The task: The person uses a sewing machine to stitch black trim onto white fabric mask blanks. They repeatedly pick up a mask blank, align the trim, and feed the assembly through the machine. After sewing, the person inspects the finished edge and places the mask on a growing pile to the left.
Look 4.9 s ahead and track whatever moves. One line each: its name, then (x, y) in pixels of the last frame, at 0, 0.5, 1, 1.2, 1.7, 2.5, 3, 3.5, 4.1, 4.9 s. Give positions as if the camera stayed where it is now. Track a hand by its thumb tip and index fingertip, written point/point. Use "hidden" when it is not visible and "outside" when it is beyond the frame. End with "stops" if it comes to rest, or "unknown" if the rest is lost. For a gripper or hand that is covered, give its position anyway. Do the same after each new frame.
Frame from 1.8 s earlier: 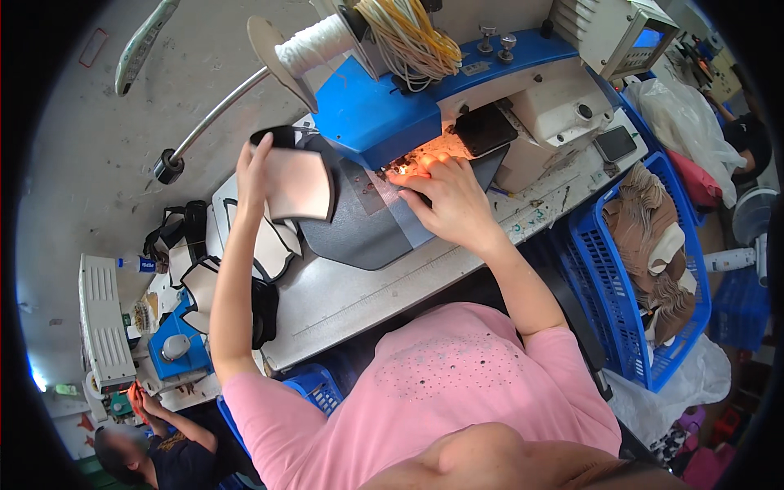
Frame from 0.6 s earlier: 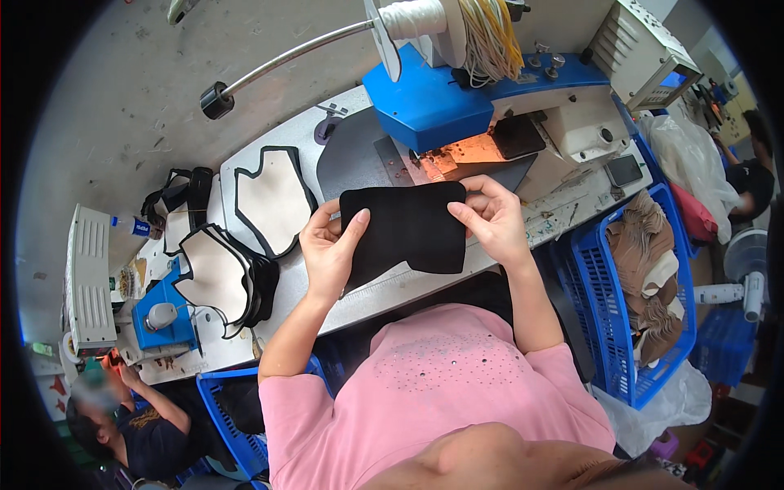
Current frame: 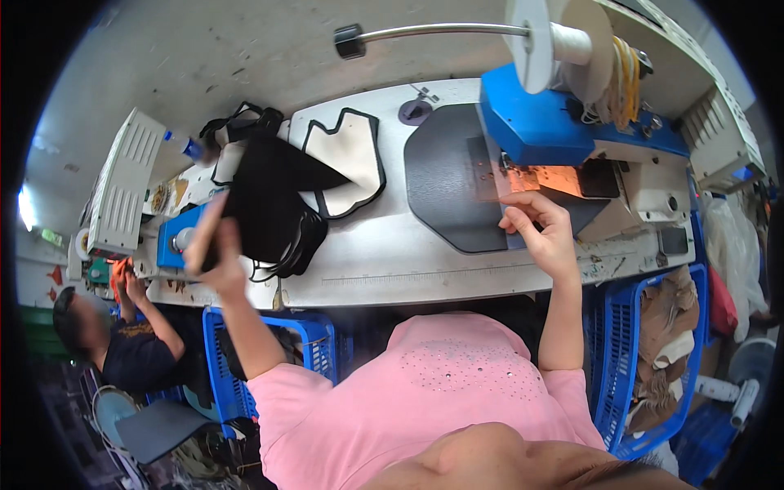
white mask blank with black trim: (272, 196) (257, 223) stops
white mask blank with black trim: (350, 159) (350, 159) (350, 159) (331, 158) (444, 208) (484, 251) (485, 250) (482, 239) (482, 204) (465, 137)
left hand: (227, 227)/(219, 209) (277, 268)/(279, 252) (370, 200)/(360, 190) (345, 175)/(346, 178) (473, 256)/(475, 248) (494, 212)/(495, 183) (494, 207)/(493, 184) (483, 211)/(488, 204) (492, 216)/(496, 185) (475, 182)/(493, 171)
right hand: (505, 212)/(499, 203) (510, 211)/(503, 207) (509, 214)/(502, 207) (506, 216)/(498, 208) (485, 212)/(487, 195) (513, 200)/(512, 178) (514, 191)/(516, 172) (520, 200)/(520, 186) stops

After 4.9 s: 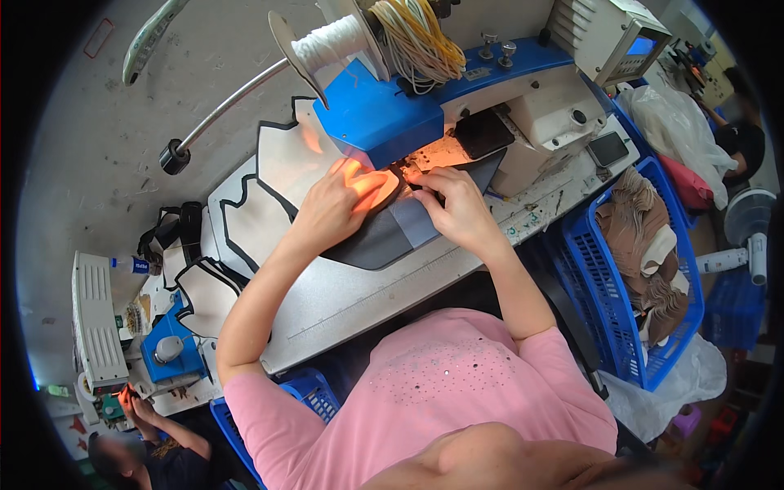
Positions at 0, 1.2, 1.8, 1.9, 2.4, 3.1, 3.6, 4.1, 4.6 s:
white mask blank with black trim: (318, 169) (337, 240) (311, 214) (312, 216) (363, 253) (349, 211) (317, 175) (260, 269) (339, 258)
left hand: (371, 195)/(383, 177) (384, 211)/(390, 190) (346, 190)/(385, 176) (341, 190)/(382, 176) (370, 208)/(375, 180) (361, 176)/(356, 165) (316, 133)/(315, 124) (232, 231)/(239, 214) (302, 238)/(301, 219)
right hand: (418, 193)/(417, 182) (422, 189)/(418, 175) (422, 192)/(418, 180) (423, 192)/(419, 180) (420, 194)/(418, 184) (406, 200)/(408, 179) (397, 200)/(395, 180) (395, 218)/(392, 194) (397, 226)/(400, 209)

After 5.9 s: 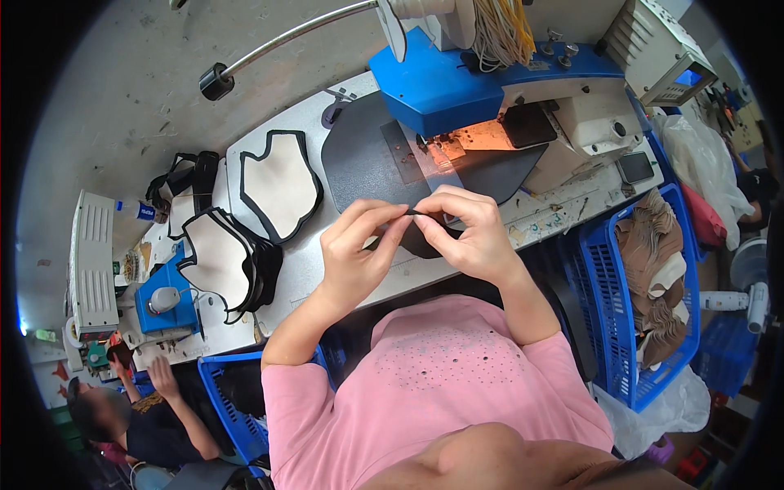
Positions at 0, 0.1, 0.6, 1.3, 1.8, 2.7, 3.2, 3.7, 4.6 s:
white mask blank with black trim: (404, 239) (407, 239) (412, 241) (415, 246) (414, 245) (306, 250) (216, 262) stops
white mask blank with black trim: (279, 185) (279, 185) (279, 185) (279, 185) (279, 185) (279, 185) (279, 185) (279, 185) (376, 219)
left hand: (404, 219)/(402, 207) (405, 218)/(403, 209) (405, 222)/(401, 220) (402, 221)/(401, 216) (404, 220)/(404, 217) (268, 255)/(265, 246) (243, 299)/(243, 283) (304, 222)/(298, 218) (415, 236)/(418, 219)
right hand: (422, 220)/(420, 212) (423, 220)/(422, 212) (422, 222)/(423, 216) (421, 216)/(420, 202) (417, 210)/(418, 205) (412, 206)/(404, 189) (422, 198)/(415, 190) (423, 197)/(416, 190) (423, 204)/(417, 187)

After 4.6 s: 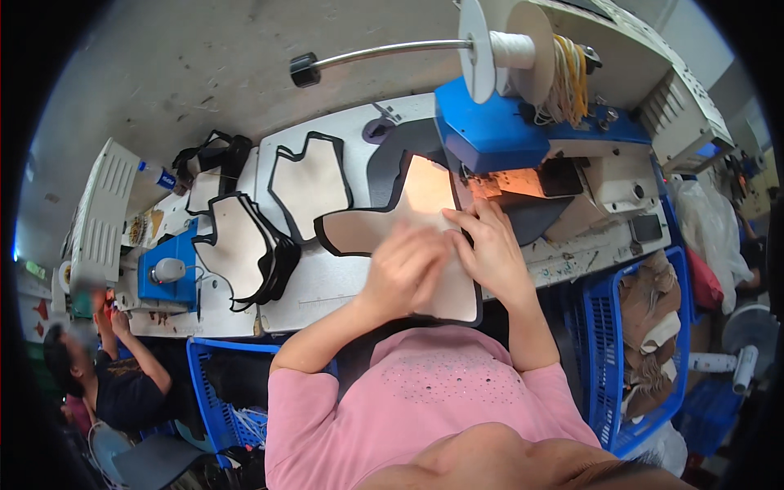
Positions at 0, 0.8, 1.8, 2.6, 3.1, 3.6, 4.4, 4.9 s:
white mask blank with black trim: (404, 239) (452, 258) (424, 224) (396, 151) (384, 205) (393, 214) (398, 229) (431, 230)
left hand: (442, 262)/(448, 246) (464, 241)/(466, 202) (459, 215)/(456, 186) (434, 186)/(456, 179) (438, 201)/(450, 185) (446, 210)/(458, 190) (440, 200)/(453, 181) (449, 200)/(447, 171)
right hand: (453, 233)/(450, 216) (482, 210)/(480, 187) (489, 202)/(488, 195) (490, 199)/(489, 190) (491, 199)/(490, 193) (490, 200)/(486, 194) (489, 202)/(488, 189) (482, 208)/(484, 193)

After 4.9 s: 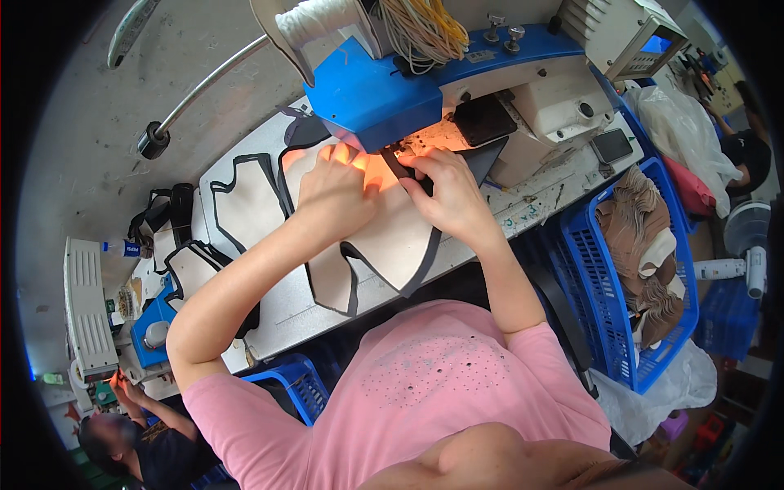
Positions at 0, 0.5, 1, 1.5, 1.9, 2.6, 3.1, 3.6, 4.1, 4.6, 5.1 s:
white mask blank with black trim: (361, 220) (316, 168) (276, 184) (182, 220) (162, 294) (192, 289) stops
white mask blank with black trim: (247, 202) (247, 202) (247, 202) (247, 202) (247, 202) (218, 231) (294, 239) (375, 258) (375, 256) (346, 224) (311, 178)
left hand: (372, 183)/(363, 154) (335, 132)/(330, 117) (264, 132)/(270, 128) (152, 222)/(150, 209) (198, 322)/(199, 317) (286, 222)/(278, 217) (365, 268)/(367, 266) (393, 216)/(379, 182) (397, 197)/(381, 179) (387, 191)/(373, 167) (373, 181)/(371, 159)
right hand: (407, 181)/(405, 165) (400, 183)/(392, 167) (403, 181)/(392, 165) (410, 175)/(400, 156) (412, 174)/(401, 156) (411, 175)/(402, 158) (377, 196)/(370, 177) (409, 197)/(400, 166) (406, 173)/(398, 153) (407, 169)/(404, 158) (403, 167)/(403, 158)

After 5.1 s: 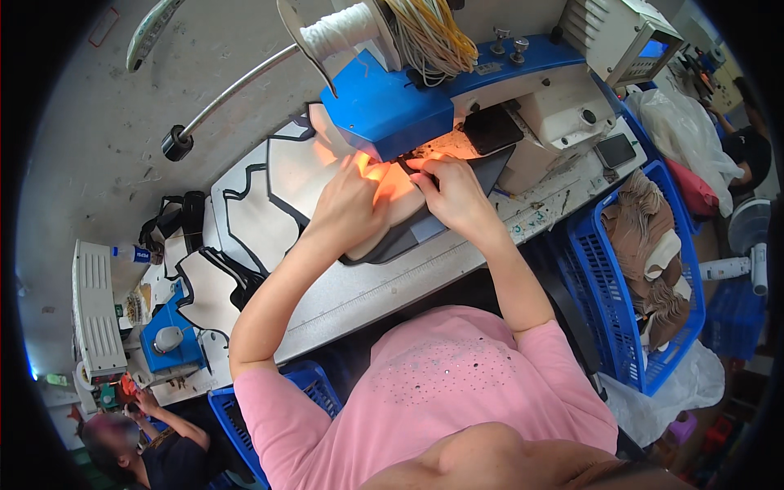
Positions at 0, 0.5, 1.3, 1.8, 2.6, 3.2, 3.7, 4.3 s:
white mask blank with black trim: (331, 184) (318, 156) (342, 233) (316, 206) (380, 243) (349, 194) (316, 157) (223, 233)
left hand: (387, 189)/(384, 167) (369, 176)/(381, 166) (394, 206)/(392, 183) (372, 189)/(387, 171) (387, 204)/(383, 177) (364, 154)/(355, 131) (303, 116)/(305, 117) (220, 212)/(225, 204)
right hand: (416, 175)/(415, 166) (422, 178)/(420, 167) (423, 180)/(422, 176) (424, 181)/(422, 175) (420, 186)/(419, 177) (414, 193)/(409, 175) (412, 194)/(402, 177) (420, 189)/(413, 171)

